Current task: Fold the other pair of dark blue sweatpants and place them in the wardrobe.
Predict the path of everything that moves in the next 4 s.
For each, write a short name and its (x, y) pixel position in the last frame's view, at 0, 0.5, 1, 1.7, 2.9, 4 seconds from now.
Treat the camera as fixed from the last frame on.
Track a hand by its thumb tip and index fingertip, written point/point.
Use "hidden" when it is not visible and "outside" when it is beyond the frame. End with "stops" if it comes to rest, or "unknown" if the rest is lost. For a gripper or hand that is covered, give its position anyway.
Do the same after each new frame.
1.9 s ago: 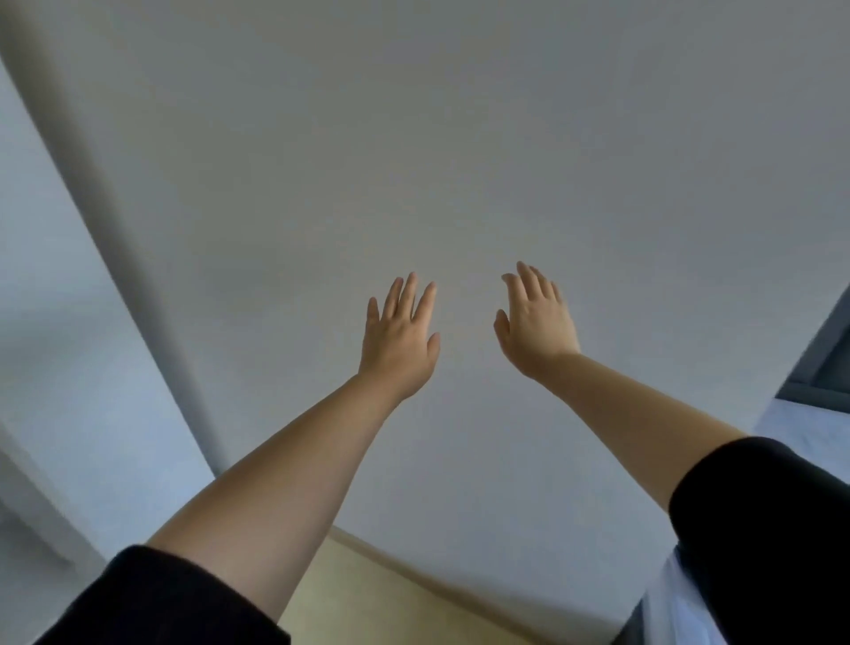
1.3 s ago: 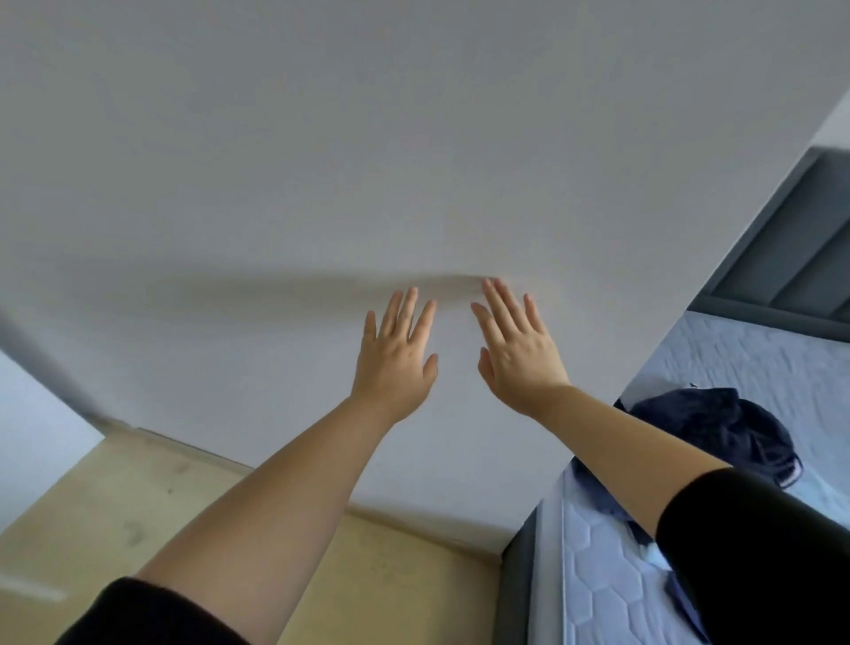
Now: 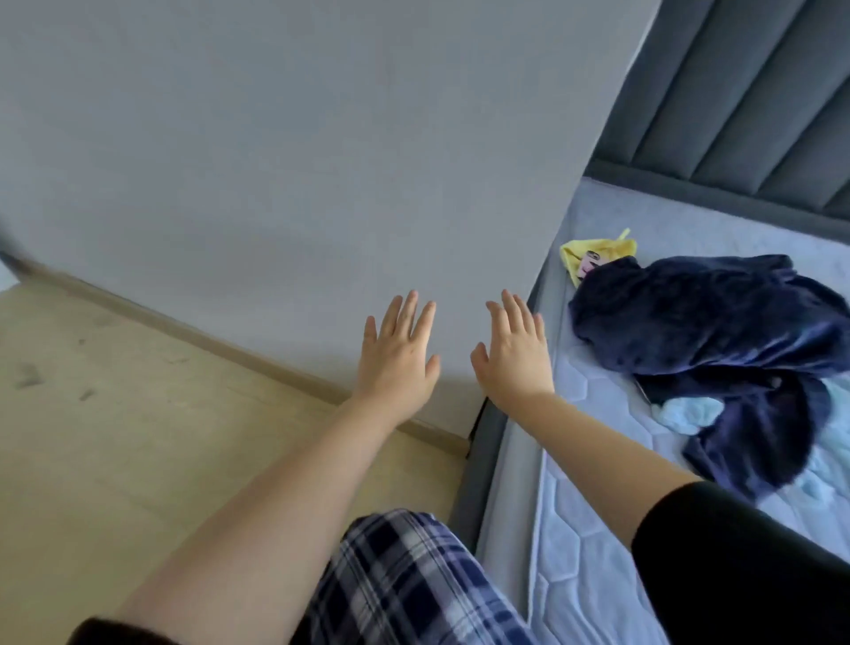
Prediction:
dark blue sweatpants with white stripes: (760, 426) (760, 426) (753, 412) (688, 418) (630, 508) (614, 438)
navy plush fleece garment: (704, 317) (704, 317) (704, 317) (704, 317) (704, 317) (597, 317)
left hand: (436, 347)/(428, 295) (587, 473)/(580, 428) (569, 459)/(566, 444) (547, 453)/(552, 453) (573, 452)/(569, 465) (539, 424)/(543, 416)
right hand: (483, 342)/(490, 302) (647, 466)/(659, 433) (661, 469)/(645, 466) (648, 462)/(642, 461) (629, 447)/(611, 437) (654, 340)/(645, 330)

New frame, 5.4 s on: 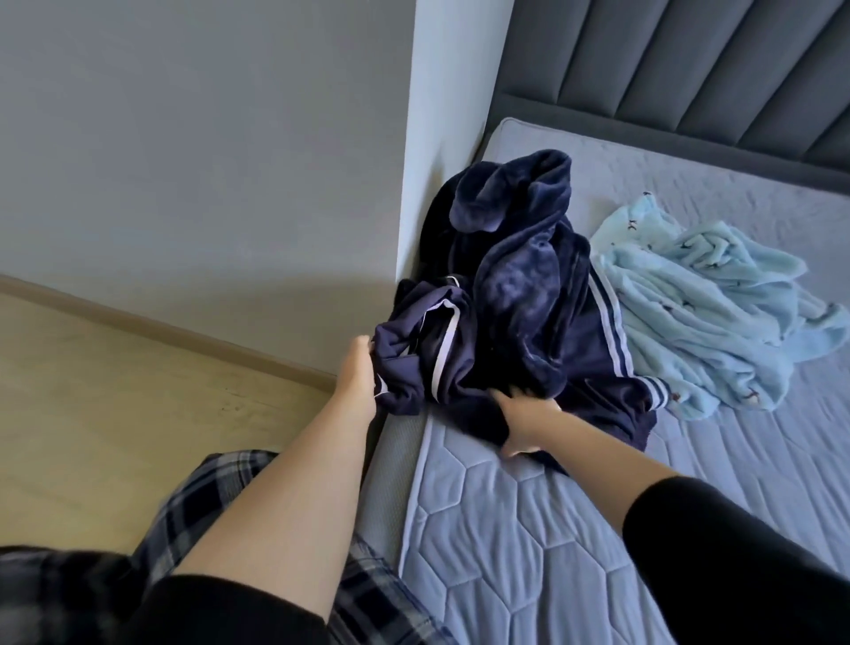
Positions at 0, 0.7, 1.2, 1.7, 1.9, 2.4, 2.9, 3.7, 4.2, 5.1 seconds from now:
dark blue sweatpants with white stripes: (458, 372) (457, 409) (423, 379) (404, 382) (379, 346) outside hidden outside outside outside
left hand: (370, 342)/(380, 352) (444, 385)/(421, 339) (393, 356)/(420, 361) (381, 352)/(386, 365) unknown
right hand: (501, 449)/(496, 386) (456, 327)/(429, 327) (411, 476)/(441, 379) (423, 393)/(429, 376) (397, 337)/(412, 309) outside unknown

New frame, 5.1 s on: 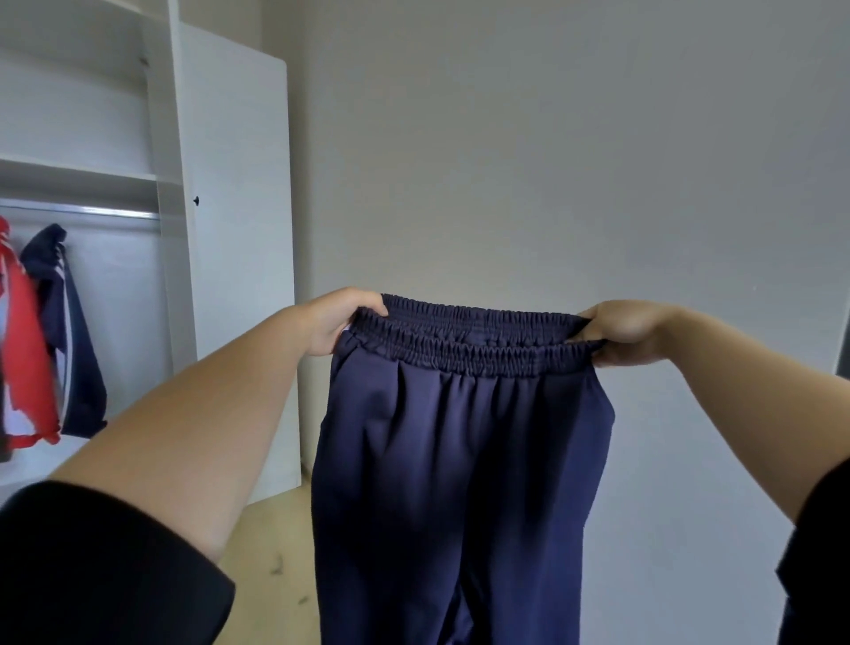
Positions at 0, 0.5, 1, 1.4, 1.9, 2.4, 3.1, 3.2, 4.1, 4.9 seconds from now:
dark blue sweatpants with white stripes: (462, 479) (471, 504) (469, 454) (487, 496) (476, 513) (484, 507) (479, 512) (479, 482) (505, 452) outside
left hand: (387, 315)/(398, 322) (384, 387)/(413, 363) (375, 319)/(391, 303) (394, 352)/(409, 349) (465, 341)/(485, 345) (460, 400)/(475, 348) (463, 354)/(462, 355) (463, 311)/(461, 313) (502, 317)/(499, 329) unknown
right hand: (573, 354)/(547, 353) (587, 342)/(543, 368) (566, 290)/(551, 291) (535, 346)/(523, 345) (510, 394)/(485, 381) (497, 361)/(482, 352) (509, 366)/(507, 380) (516, 317)/(520, 329) (562, 270)/(550, 275) unknown

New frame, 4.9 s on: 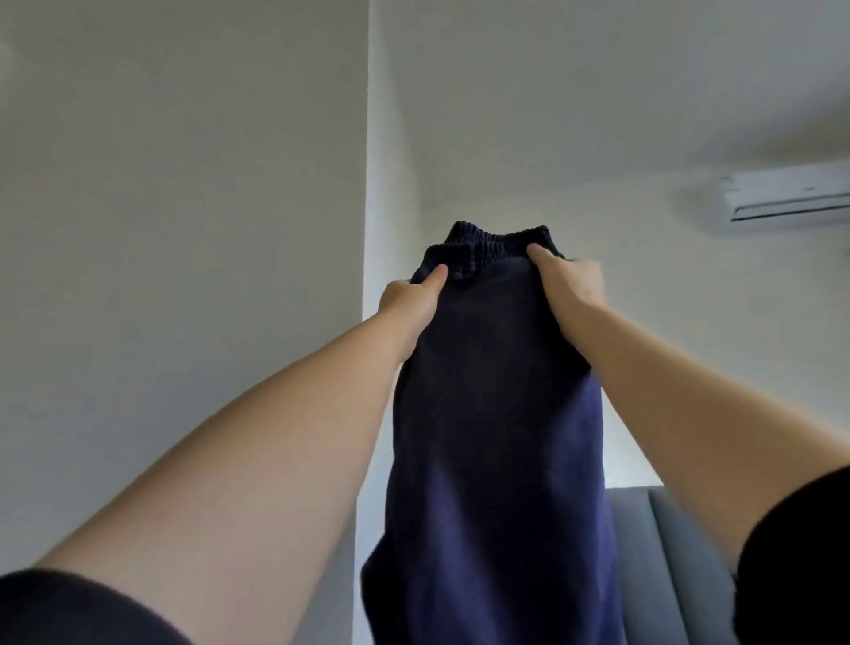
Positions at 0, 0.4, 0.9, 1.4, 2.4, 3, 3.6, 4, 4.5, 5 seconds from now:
dark blue sweatpants with white stripes: (494, 452) (584, 539) (516, 425) (529, 406) outside outside outside outside outside outside
left hand: (445, 264)/(439, 291) (486, 409)/(482, 403) (486, 309)/(485, 306) (499, 348)/(500, 348) outside unknown
right hand: (530, 249)/(533, 271) (572, 391)/(589, 390) (549, 300)/(551, 300) (559, 361)/(562, 352) outside unknown

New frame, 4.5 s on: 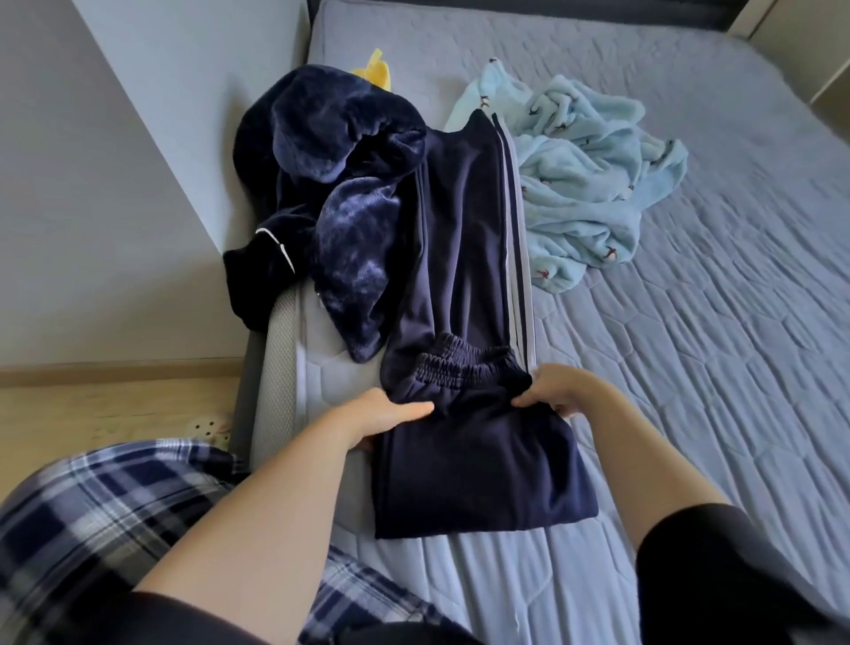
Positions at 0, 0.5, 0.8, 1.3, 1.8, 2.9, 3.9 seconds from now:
dark blue sweatpants with white stripes: (467, 359) (466, 358) (470, 352) (468, 354) (473, 349) (480, 332) (491, 373)
left hand: (435, 406)/(402, 406) (400, 339)/(391, 322) (393, 345)/(382, 363) (388, 349)/(383, 377) (456, 396)/(460, 356) (443, 392)/(451, 374) (419, 387)/(416, 383)
right hand: (513, 408)/(524, 400) (502, 313)/(506, 322) (538, 310)/(551, 330) (524, 322)/(534, 343) (505, 370)/(492, 339) (517, 433)/(507, 433) (574, 401)/(536, 409)

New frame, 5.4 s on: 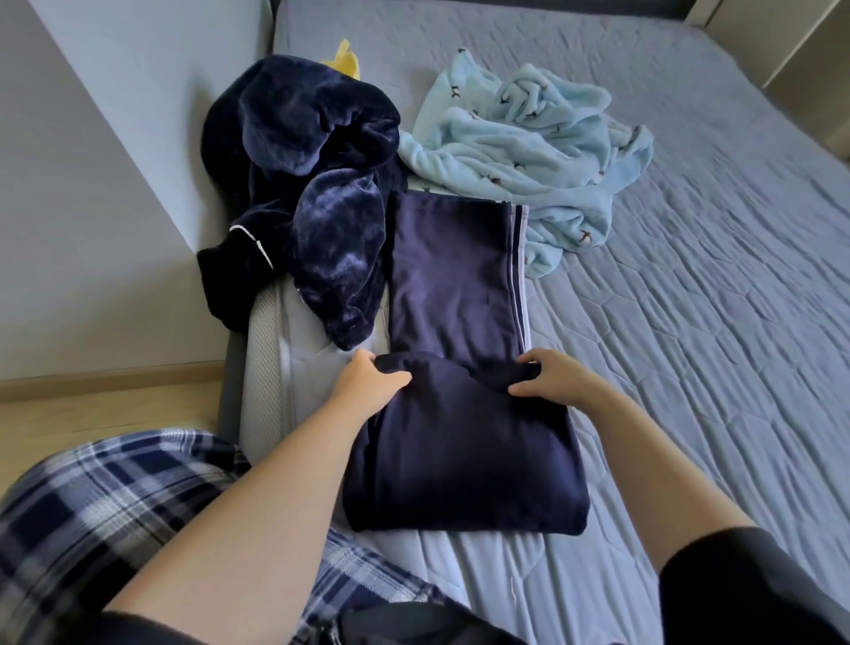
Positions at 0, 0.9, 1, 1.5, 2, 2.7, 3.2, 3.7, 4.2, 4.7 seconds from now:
dark blue sweatpants with white stripes: (462, 379) (461, 377) (462, 378) (463, 391) (458, 386) (459, 373) (460, 380) (483, 394) (463, 365) (467, 367)
left hand: (409, 376)/(386, 371) (413, 358)/(379, 315) (410, 354)/(390, 333) (435, 369)/(440, 338) (429, 394)/(433, 357) (401, 350)/(404, 320) (416, 386)/(433, 364) (400, 403)/(412, 406) (369, 304)/(384, 317) (426, 370)/(409, 355)
right hand: (508, 391)/(516, 366) (468, 363)/(476, 338) (471, 367)/(478, 352) (465, 378)/(470, 369) (470, 545)/(465, 464) (485, 502)/(452, 408) (491, 499)/(451, 428) (543, 397)/(510, 399) (471, 274)/(461, 268) (500, 336)/(496, 349)

